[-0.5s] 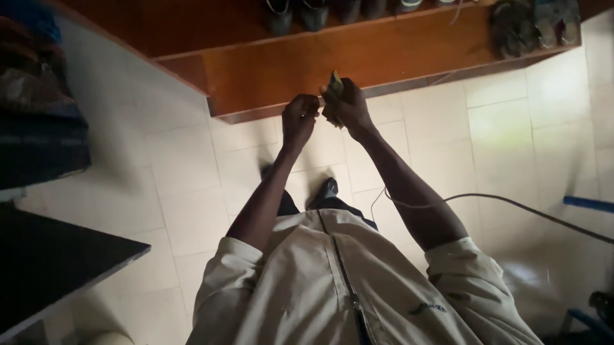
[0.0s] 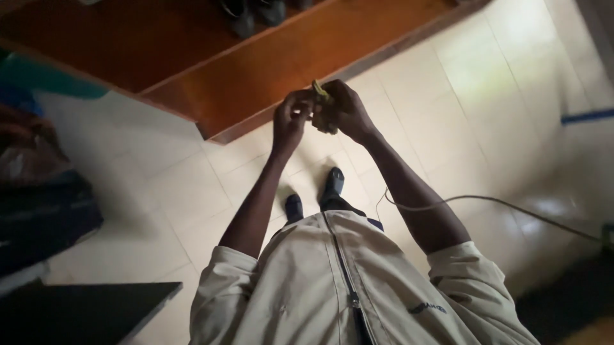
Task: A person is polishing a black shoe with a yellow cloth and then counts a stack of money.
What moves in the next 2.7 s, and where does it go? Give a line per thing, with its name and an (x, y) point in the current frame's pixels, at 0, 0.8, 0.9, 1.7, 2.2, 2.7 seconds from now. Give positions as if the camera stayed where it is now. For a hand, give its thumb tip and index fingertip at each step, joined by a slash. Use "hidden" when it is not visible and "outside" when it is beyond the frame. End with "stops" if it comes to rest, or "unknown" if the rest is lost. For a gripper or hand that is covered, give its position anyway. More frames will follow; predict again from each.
folded stack of banknotes: (322, 105) (441, 124) (475, 126) (611, 156) outside outside
left hand: (310, 103)/(310, 93) (438, 104)/(427, 108) (477, 106)/(468, 105) outside outside outside
right hand: (317, 105)/(320, 91) (437, 136)/(461, 107) (481, 138)/(492, 121) outside outside outside

